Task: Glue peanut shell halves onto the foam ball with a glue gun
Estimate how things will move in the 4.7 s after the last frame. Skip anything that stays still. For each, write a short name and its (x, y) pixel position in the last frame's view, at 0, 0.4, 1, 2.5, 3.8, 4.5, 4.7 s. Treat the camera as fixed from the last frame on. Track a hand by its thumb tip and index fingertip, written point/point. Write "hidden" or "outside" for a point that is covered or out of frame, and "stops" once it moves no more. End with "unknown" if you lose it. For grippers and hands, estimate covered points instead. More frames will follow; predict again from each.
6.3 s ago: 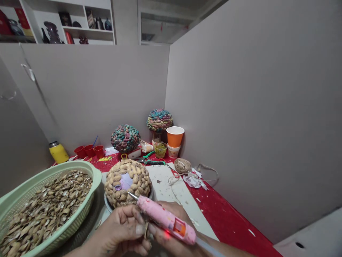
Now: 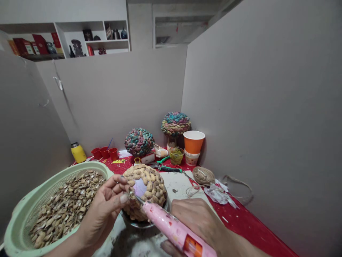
pink hot glue gun: (174, 229) (174, 232) (174, 231) (185, 219) (167, 160) stops
peanut shell half: (131, 193) (131, 193) (135, 201) (122, 191) hidden hidden hidden
left hand: (128, 196)/(125, 183) (129, 195)/(125, 184) (134, 200)/(129, 188) (119, 191)/(115, 178) (142, 189)/(146, 194) (145, 185)/(144, 194) (144, 186)/(144, 193)
right hand: (163, 239)/(178, 235) (164, 243)/(179, 237) (159, 243)/(176, 237) (170, 217)/(179, 223) (155, 162)/(149, 167) (155, 163)/(150, 168) (155, 163)/(152, 169)

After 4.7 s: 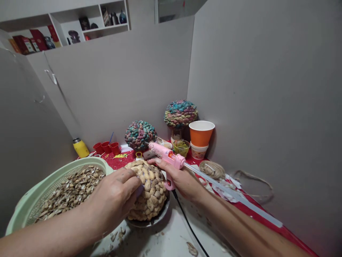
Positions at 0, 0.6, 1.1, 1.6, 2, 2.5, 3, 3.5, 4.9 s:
left hand: (139, 184)/(141, 192) (131, 189)/(140, 188) (121, 182)/(123, 183) (131, 184)/(132, 185) (132, 184)/(134, 186) (124, 183)/(128, 184) (127, 182)/(130, 188) (125, 183)/(130, 187) (64, 187)/(68, 186)

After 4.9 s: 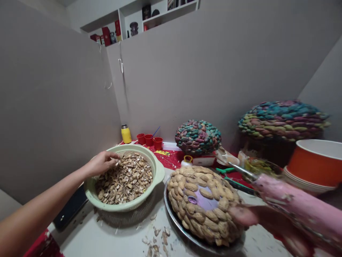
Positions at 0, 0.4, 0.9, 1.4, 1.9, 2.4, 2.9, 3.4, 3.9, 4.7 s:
pink hot glue gun: hidden hidden hidden outside (301, 251) (290, 247) outside outside (317, 249) outside
peanut shell half: hidden hidden (129, 181) (167, 194) (223, 230) (229, 237) (223, 239) (230, 247) (237, 248) (237, 250)
left hand: (119, 162)/(121, 162) (126, 188)/(134, 188) (130, 184)/(131, 182) (173, 197)/(166, 195) (240, 242)/(230, 233) (239, 243)/(224, 225) (242, 255)/(216, 226) outside/(218, 229) outside/(226, 232) (241, 256)/(223, 228)

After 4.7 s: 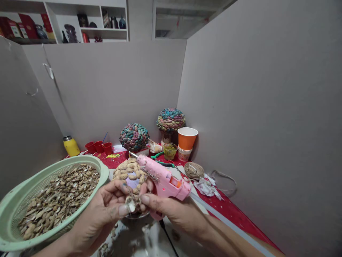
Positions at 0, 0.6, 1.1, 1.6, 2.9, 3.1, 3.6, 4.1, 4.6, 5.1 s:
pink hot glue gun: (162, 179) (161, 187) (160, 187) (160, 184) (159, 187) (160, 187) (159, 183) (163, 182) (161, 187) (160, 187)
peanut shell half: (131, 205) (133, 204) (134, 205) (132, 210) (132, 203) (132, 204) (131, 203) (124, 220) (125, 198) (137, 206)
left hand: (131, 207)/(130, 197) (134, 208)/(128, 193) (135, 211)/(128, 197) (131, 213)/(132, 195) (131, 208)/(123, 195) (130, 207)/(122, 196) (130, 206)/(118, 199) (122, 223)/(106, 215) (123, 199)/(112, 196) unknown
right hand: (140, 195)/(144, 206) (138, 201)/(142, 200) (139, 200)/(143, 203) (138, 203)/(141, 213) (137, 201)/(138, 203) (138, 199)/(142, 207) (139, 198)/(137, 208) (141, 194)/(143, 204) (141, 199)/(144, 207) (148, 235)/(144, 204)

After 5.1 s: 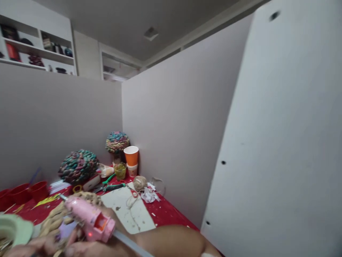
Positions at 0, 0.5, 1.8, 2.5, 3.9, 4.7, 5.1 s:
pink hot glue gun: (90, 218) (88, 221) (94, 219) (94, 239) (100, 236) (94, 236) (91, 236)
peanut shell half: (59, 253) outside (60, 256) outside outside (52, 254) outside
right hand: outside/(73, 248) outside (64, 247)/outside (69, 251)/(71, 238) (77, 254)/(82, 253) unknown

